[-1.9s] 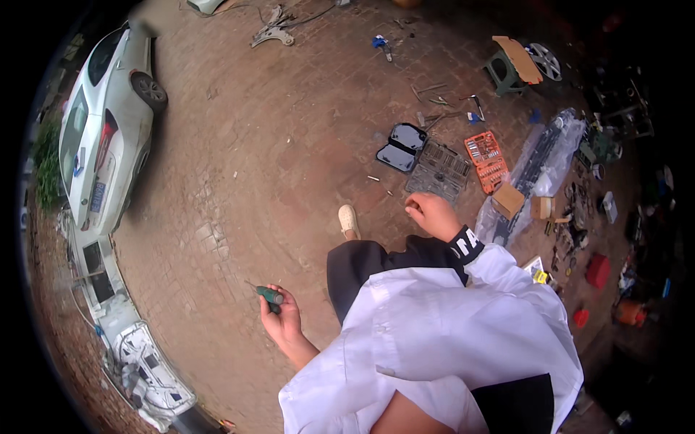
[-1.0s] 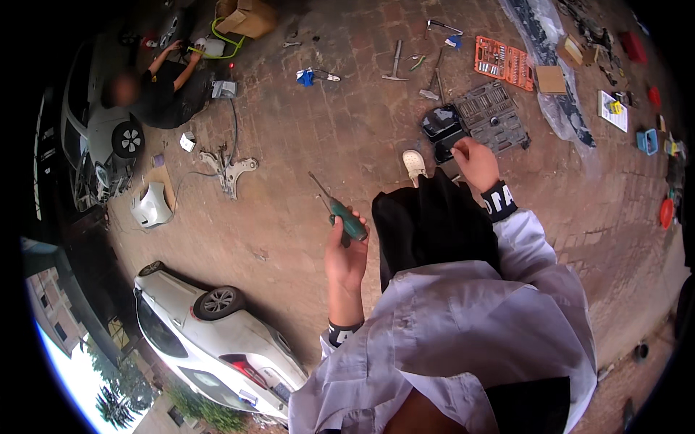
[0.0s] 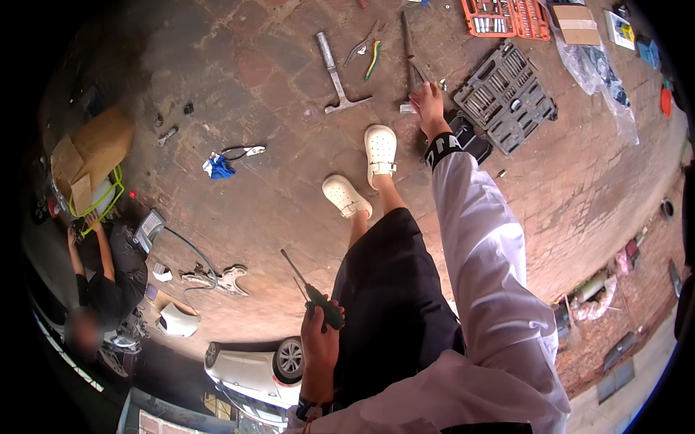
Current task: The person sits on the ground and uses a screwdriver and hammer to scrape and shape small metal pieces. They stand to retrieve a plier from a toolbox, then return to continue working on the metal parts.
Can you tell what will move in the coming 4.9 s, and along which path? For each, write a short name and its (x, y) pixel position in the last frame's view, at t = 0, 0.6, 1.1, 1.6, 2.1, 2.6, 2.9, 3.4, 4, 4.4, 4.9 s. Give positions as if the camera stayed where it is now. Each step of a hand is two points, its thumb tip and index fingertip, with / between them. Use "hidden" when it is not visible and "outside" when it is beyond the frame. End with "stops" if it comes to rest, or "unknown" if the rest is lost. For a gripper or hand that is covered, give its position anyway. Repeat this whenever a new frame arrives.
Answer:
large green screwdriver: (318, 301) (319, 287) (331, 330) (431, 293) (373, 221) (380, 211) (370, 208) (372, 200) (360, 181) (359, 155) (331, 194)
small green screwdriver: (311, 307) (310, 293) (320, 334) hidden hidden hidden hidden hidden hidden hidden hidden
long steel chisel: (408, 46) (408, 48) (432, 231) (443, 271) (370, 208) (365, 187) (360, 192) (362, 179) (343, 165) (342, 141) (318, 179)
small sledgehammer: (418, 76) (418, 76) (418, 76) (418, 76) (418, 76) (413, 78) (438, 101) (361, 89) (388, 87) (381, 78) (414, 156)
left hand: (316, 307)/(323, 298) (319, 296)/(325, 288) (330, 341)/(338, 323) (424, 300)/(440, 282) (365, 220)/(375, 214) (377, 212)/(383, 208) (368, 209)/(373, 204) (374, 202)/(377, 201) (354, 176)/(360, 175) (354, 150)/(358, 149) (323, 188)/(331, 188)
right hand: (424, 82)/(426, 82) (403, 64)/(399, 72) (460, 255)/(444, 271) (442, 329)/(440, 319) (420, 128)/(428, 123) (406, 87)/(420, 86) (406, 108)/(413, 106) (347, 79)/(352, 83) (370, 76)/(383, 83) (370, 75)/(379, 81) (388, 149)/(386, 133)

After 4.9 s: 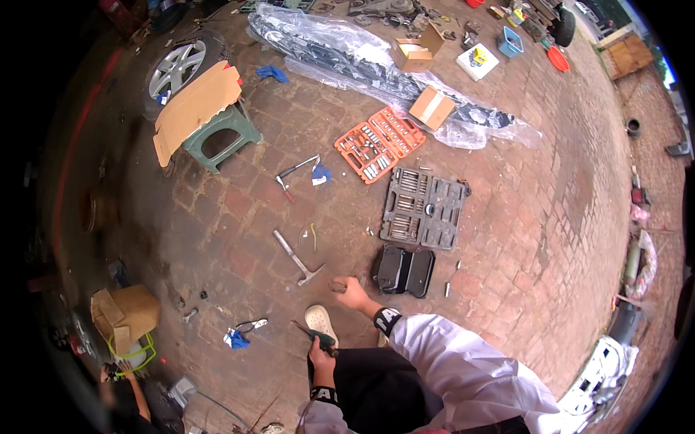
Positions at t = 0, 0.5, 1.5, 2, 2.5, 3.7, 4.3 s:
large green screwdriver: (321, 340) (316, 363) (316, 433) outside (326, 395) (343, 360) (324, 393)
long steel chisel: (306, 331) (305, 354) outside (312, 406) (320, 375) (330, 346) (320, 377)
small sledgehammer: (347, 290) (451, 346) (519, 308) (491, 306) (379, 281) (348, 288) (506, 361)
pliers with one green-yellow grip: (309, 233) (309, 233) (309, 233) (309, 233) (309, 233) (330, 252) (494, 336)
left hand: (313, 337)/(320, 336) (307, 356)/(319, 359) outside/(313, 431) outside (319, 394)/(326, 385) (333, 357)/(340, 353) (315, 392)/(323, 387)
right hand: (336, 293)/(332, 284) (437, 342)/(440, 340) (500, 303)/(504, 310) (472, 281)/(474, 287) (369, 264)/(373, 275) (340, 276)/(346, 281) (492, 353)/(492, 354)

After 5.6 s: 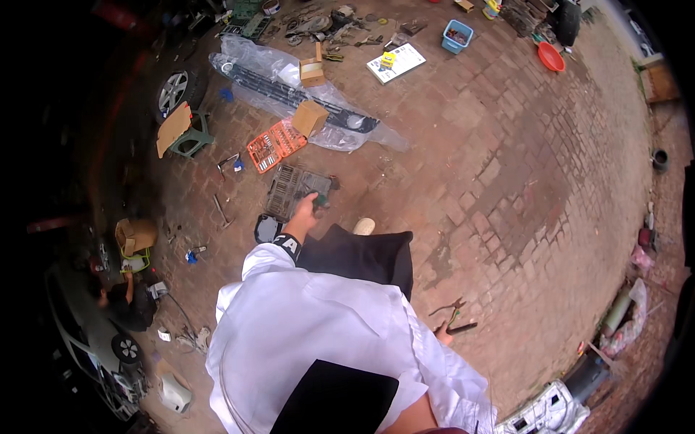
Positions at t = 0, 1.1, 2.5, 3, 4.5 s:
large green screwdriver: (319, 201) (346, 198) (352, 101) (354, 23) outside
long steel chisel: hidden hidden (360, 111) (359, 29) outside
small sledgehammer: (452, 332) (366, 84) (515, 90) (510, 71) outside
pliers with one green-yellow grip: (452, 310) (341, 100) (327, 61) stops
left hand: (315, 192)/(316, 198) (337, 201)/(341, 201) (344, 99)/(349, 97) (346, 18)/(352, 20) outside
right hand: (445, 319)/(440, 326) (352, 92)/(362, 88) (505, 77)/(509, 86) (502, 57)/(502, 65) outside

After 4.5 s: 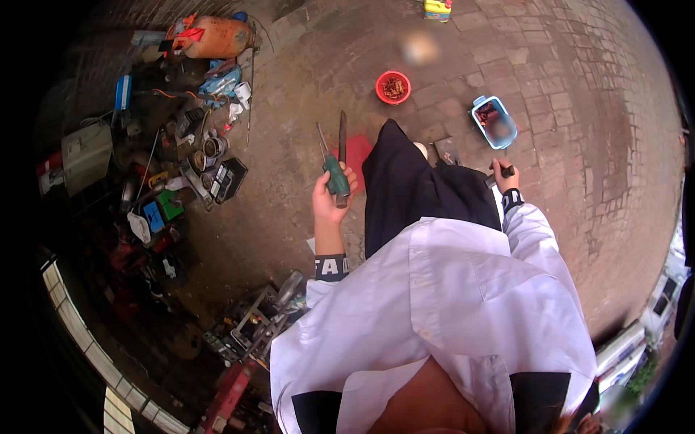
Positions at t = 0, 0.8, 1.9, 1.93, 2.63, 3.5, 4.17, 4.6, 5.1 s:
large green screwdriver: (335, 174) (414, 120) (429, 127) stops
small green screwdriver: (326, 165) hidden (411, 124) (411, 124) hidden hidden hidden hidden hidden
long steel chisel: (342, 146) (418, 108) (437, 113) stops
small sledgehammer: (502, 174) (435, 142) (443, 127) stops
left hand: (327, 172)/(342, 167) (421, 114)/(418, 118) (336, 117)/(327, 112) (332, 120)/(324, 116) (446, 137)/(440, 142) (401, 149)/(399, 151) (427, 121)/(432, 111) (427, 134)/(428, 130) (419, 130)/(418, 130)
right hand: (494, 161)/(492, 166) (434, 140)/(433, 139) (397, 223)/(400, 231) (392, 225)/(393, 233) (453, 147)/(456, 139) (425, 139)/(418, 138) (471, 141)/(466, 134) (447, 221)/(447, 208) (455, 178)/(458, 180)

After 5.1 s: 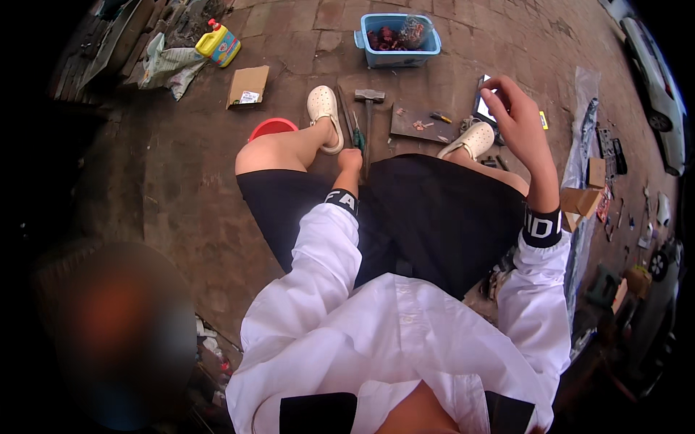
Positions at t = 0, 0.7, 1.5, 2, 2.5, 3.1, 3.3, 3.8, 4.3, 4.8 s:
small green screwdriver: hidden (347, 135) (382, 111) (384, 111) (386, 112) (353, 69) (345, 69) (349, 67) stops
left hand: (358, 150)/(358, 152) (350, 146)/(341, 146) (373, 125)/(372, 127) (373, 119)/(373, 126) (388, 124)/(381, 120) (344, 78)/(344, 78) (335, 78)/(335, 79) (339, 78)/(339, 79) (340, 79)/(340, 79) (344, 88)/(343, 83)
right hand: (486, 96)/(491, 95) (474, 128)/(501, 111) (406, 136)/(410, 132) (401, 123)/(402, 110) (387, 131)/(389, 121) (356, 147)/(355, 141) (361, 153)/(368, 152) (356, 154)/(365, 144) (363, 133)/(369, 128) (357, 162)/(366, 155)

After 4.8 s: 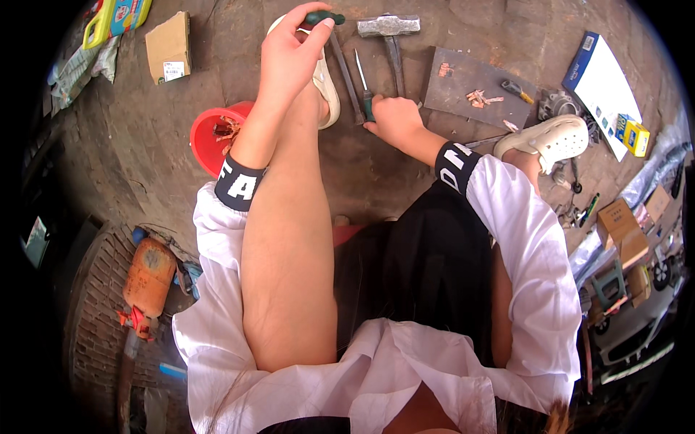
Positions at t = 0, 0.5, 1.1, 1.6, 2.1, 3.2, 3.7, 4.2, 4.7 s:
large green screwdriver: (367, 100) (348, 118) (373, 118) (354, 78) (382, 112) (439, 80) (448, 85) (466, 93) (486, 115)
small green screwdriver: (326, 18) (362, 21) stops
small sledgehammer: (394, 58) (394, 58) (393, 52) (386, 63) (541, 88) (556, 66) (556, 67) (553, 61) (605, 158)
left hand: (328, 24)/(327, 11) (348, 99)/(385, 73) (366, 109)/(372, 109) (370, 115)/(374, 112) (374, 111)/(379, 107) (426, 91)/(440, 78) (438, 93)/(451, 82) (457, 103)/(468, 89) (469, 122)/(481, 101)
right hand: (368, 126)/(384, 113) (352, 111)/(354, 122) (382, 64)/(404, 47) (365, 25)/(367, 30) (517, 59)/(524, 70) (549, 61)/(560, 69) (547, 62)/(558, 73) (543, 57)/(555, 67) (576, 146)/(594, 128)

